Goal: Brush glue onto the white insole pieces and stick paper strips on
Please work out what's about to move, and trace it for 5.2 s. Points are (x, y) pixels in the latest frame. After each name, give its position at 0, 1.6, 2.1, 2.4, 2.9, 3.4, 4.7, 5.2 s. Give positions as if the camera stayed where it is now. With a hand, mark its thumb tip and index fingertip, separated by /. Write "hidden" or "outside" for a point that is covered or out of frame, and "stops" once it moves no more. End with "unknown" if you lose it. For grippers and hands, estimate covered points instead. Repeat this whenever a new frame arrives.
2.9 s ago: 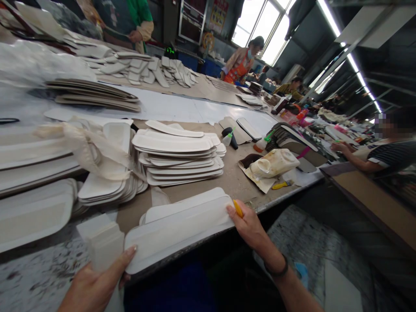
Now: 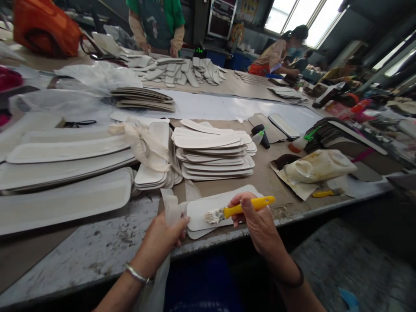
yellow-handled glue brush: (239, 209) (343, 169) (321, 170) (337, 168) (273, 205) (233, 221) (268, 212) (242, 216)
bundle of paper strips: (169, 227) hidden hidden hidden (168, 234) (164, 239) (167, 226) (166, 232)
right hand: (241, 196)/(231, 205) (337, 163)/(333, 165) (312, 170)/(309, 170) (331, 165)/(328, 168) (275, 198)/(269, 200) (226, 218)/(223, 217) (263, 213)/(256, 208) (241, 216)/(236, 212)

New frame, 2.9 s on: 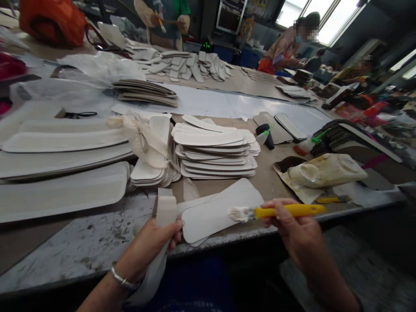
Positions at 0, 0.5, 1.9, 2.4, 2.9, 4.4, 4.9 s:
yellow-handled glue brush: (276, 211) (231, 226) (270, 218) (242, 221) (286, 216) (223, 257) (228, 222)
bundle of paper strips: (162, 234) (158, 238) (163, 225) (161, 230) hidden (171, 262) (159, 239)
white insole piece: (222, 211) (214, 213) (217, 215) (217, 214) hidden (221, 213) (221, 207)
single paper strip: hidden hidden hidden hidden hidden (198, 264) (213, 237)
right hand: (279, 205)/(272, 205) (225, 222)/(221, 221) (265, 219)/(258, 213) (241, 221)/(236, 216) (279, 213)/(273, 209) (212, 239)/(212, 239) (211, 229)/(223, 234)

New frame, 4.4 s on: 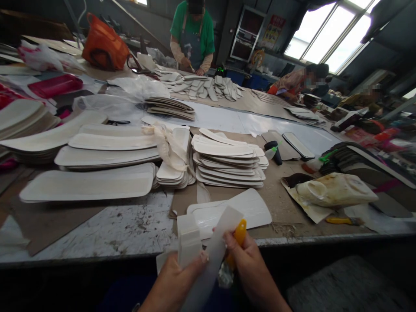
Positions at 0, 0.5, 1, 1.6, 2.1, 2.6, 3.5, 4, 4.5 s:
yellow-handled glue brush: (234, 251) (238, 223) (221, 213) (218, 216) (270, 219) (273, 222) (288, 235) (273, 219) (258, 218)
bundle of paper strips: (188, 251) (176, 233) (178, 227) (179, 228) (174, 227) (180, 222) (176, 227) (167, 212) (173, 210)
white insole piece: (233, 213) (232, 210) (230, 212) (230, 215) (223, 221) (223, 222) (231, 222) (221, 204) (224, 149)
single paper strip: (212, 256) (225, 237) (220, 233) (219, 232) (222, 224) (222, 224) (231, 224) (221, 205) (224, 149)
left hand: (208, 248)/(209, 259) (197, 224)/(193, 226) (194, 223)/(192, 226) (197, 221)/(189, 229) (196, 222)/(185, 227) (198, 220)/(187, 236) (196, 221)/(187, 232) (188, 194)/(178, 207) (195, 202)/(190, 212)
right hand: (226, 233)/(223, 237) (223, 228)/(233, 233) (211, 219)/(215, 222) (214, 223)/(218, 224) (261, 216)/(262, 220) (261, 215)/(260, 218) (265, 213)/(273, 225) (263, 196)/(268, 208) unknown

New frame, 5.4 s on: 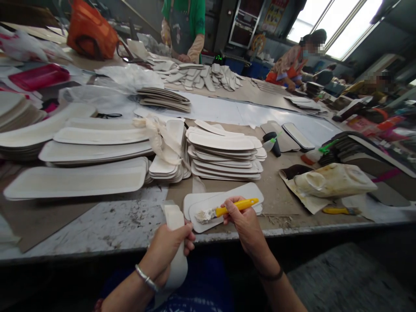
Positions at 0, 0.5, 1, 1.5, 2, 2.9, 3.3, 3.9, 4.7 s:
yellow-handled glue brush: (226, 210) (249, 205) (284, 202) (264, 211) (232, 207) (272, 197) (237, 221) (218, 229) (222, 237)
bundle of paper strips: (174, 245) (177, 236) (171, 228) (172, 223) (171, 226) (170, 227) (163, 219) (188, 242) (182, 242)
white insole piece: (226, 209) (224, 210) (219, 213) (218, 211) (221, 209) (217, 209) (218, 208) (224, 201) (224, 201)
left hand: (198, 223)/(194, 230) (196, 221)/(190, 238) (190, 220)/(185, 232) (191, 219)/(186, 223) (190, 220)/(186, 227) (188, 219)/(184, 225) (186, 215)/(179, 220) (208, 238)/(211, 257) (209, 226)/(205, 232)
right hand: (226, 200)/(226, 204) (243, 198)/(245, 201) (274, 195)/(273, 197) (254, 209)/(250, 202) (229, 203)/(227, 206) (264, 193)/(263, 193) (232, 220)/(226, 221) (196, 222)/(203, 231) (203, 221)/(207, 230)

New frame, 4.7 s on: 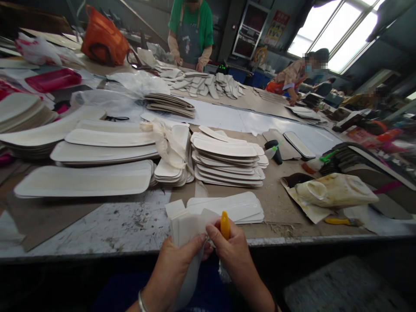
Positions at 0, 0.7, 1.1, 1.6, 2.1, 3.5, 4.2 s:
yellow-handled glue brush: (225, 243) (234, 219) (214, 208) (207, 207) (241, 208) (261, 204) (273, 206)
bundle of paper strips: (186, 246) (170, 234) (170, 223) (167, 222) (169, 222) (174, 221) (175, 220)
white insole piece: (228, 207) (220, 211) (219, 210) (219, 209) (218, 213) (216, 216) (219, 214)
single paper strip: (204, 232) (231, 239) (229, 234) (228, 229) (220, 215) (214, 218) (218, 215)
left hand: (213, 231)/(208, 237) (190, 221)/(183, 240) (189, 218)/(181, 229) (186, 213)/(180, 229) (188, 214)/(180, 233) (192, 218)/(179, 238) (192, 216)/(181, 236)
right hand: (207, 226)/(210, 235) (217, 218)/(224, 226) (202, 213)/(205, 215) (198, 211)/(198, 212) (224, 213)/(229, 217) (246, 201)/(247, 203) (258, 197)/(259, 204)

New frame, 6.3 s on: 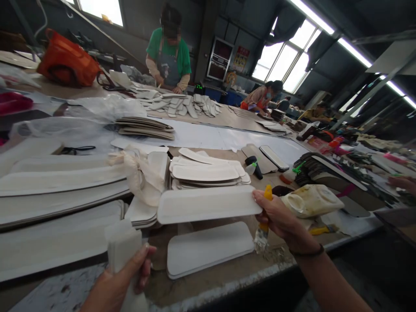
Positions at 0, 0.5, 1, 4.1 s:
yellow-handled glue brush: (265, 217) (263, 208) (231, 251) (336, 210)
bundle of paper strips: hidden (153, 262) (149, 281) hidden
white insole piece: (211, 204) (204, 174) stops
single paper strip: (211, 204) (204, 174) stops
right hand: (251, 192)/(256, 203) (252, 183)/(248, 194) (238, 234)/(230, 243) (327, 202)/(325, 204)

